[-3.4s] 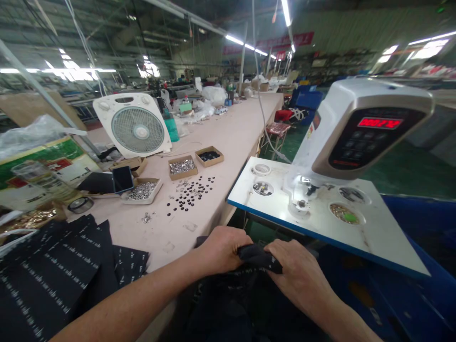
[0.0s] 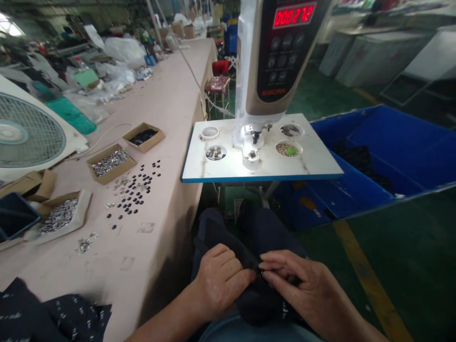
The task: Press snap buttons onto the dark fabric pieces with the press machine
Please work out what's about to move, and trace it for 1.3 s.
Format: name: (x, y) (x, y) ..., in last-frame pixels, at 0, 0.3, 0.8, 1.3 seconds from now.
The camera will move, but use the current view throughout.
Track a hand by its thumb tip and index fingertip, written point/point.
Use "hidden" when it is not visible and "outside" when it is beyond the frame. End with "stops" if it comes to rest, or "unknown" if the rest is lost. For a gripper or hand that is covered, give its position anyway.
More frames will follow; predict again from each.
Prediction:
dark printed fabric piece: (256, 290) (252, 289) (246, 286) (247, 273)
small black snap button: (261, 273) (257, 272) (250, 269) hidden
left hand: (249, 283)/(254, 277) (248, 280)/(250, 275) (246, 275)/(246, 272) (244, 279)/(241, 276)
right hand: (268, 273)/(258, 261) (265, 271)/(254, 257) (266, 280)/(250, 263) (262, 277)/(242, 252)

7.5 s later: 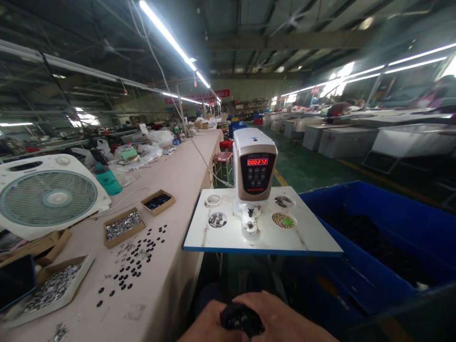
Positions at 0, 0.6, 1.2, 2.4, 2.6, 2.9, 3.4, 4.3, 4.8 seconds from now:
dark printed fabric piece: (241, 320) (257, 332) (255, 296) (248, 249) stops
right hand: outside/(235, 319) (257, 291)/(265, 299) (256, 261)/(265, 272) (251, 220)/(257, 226) (251, 220)/(257, 226) (251, 219)/(255, 223) (254, 219)/(255, 221) stops

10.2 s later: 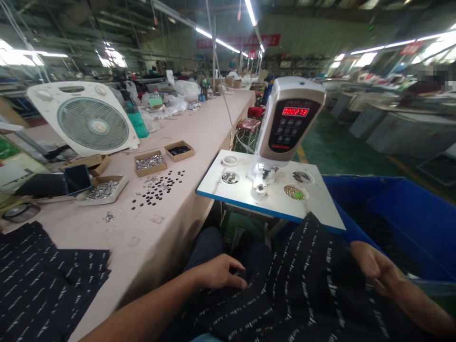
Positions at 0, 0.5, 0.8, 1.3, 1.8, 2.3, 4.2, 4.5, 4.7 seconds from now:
dark printed fabric piece: (299, 290) (262, 239) (241, 260) (235, 275) (231, 270) (224, 282) hidden hidden (229, 261)
small black snap button: hidden hidden hidden hidden hidden hidden (160, 196) (166, 196) (176, 211)
left hand: (249, 286)/(245, 283) (224, 223)/(229, 222) (231, 219)/(234, 222) (220, 246)/(222, 248) (225, 245)/(227, 224) (223, 259)/(218, 257) unknown

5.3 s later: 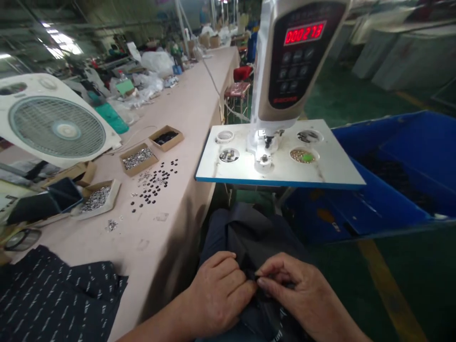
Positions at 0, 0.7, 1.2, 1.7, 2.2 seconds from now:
dark printed fabric piece: (260, 271) (268, 281) (260, 279) (257, 281) (253, 278)
small black snap button: (257, 281) (265, 297) hidden hidden hidden
left hand: (246, 297)/(254, 288) (253, 307)/(258, 308) (243, 300)/(254, 299) (243, 289)/(247, 288) (255, 300)/(244, 290)
right hand: (260, 278)/(260, 277) (271, 297)/(268, 293) (276, 296)/(261, 293) (268, 328)/(253, 282) (265, 286)/(249, 270)

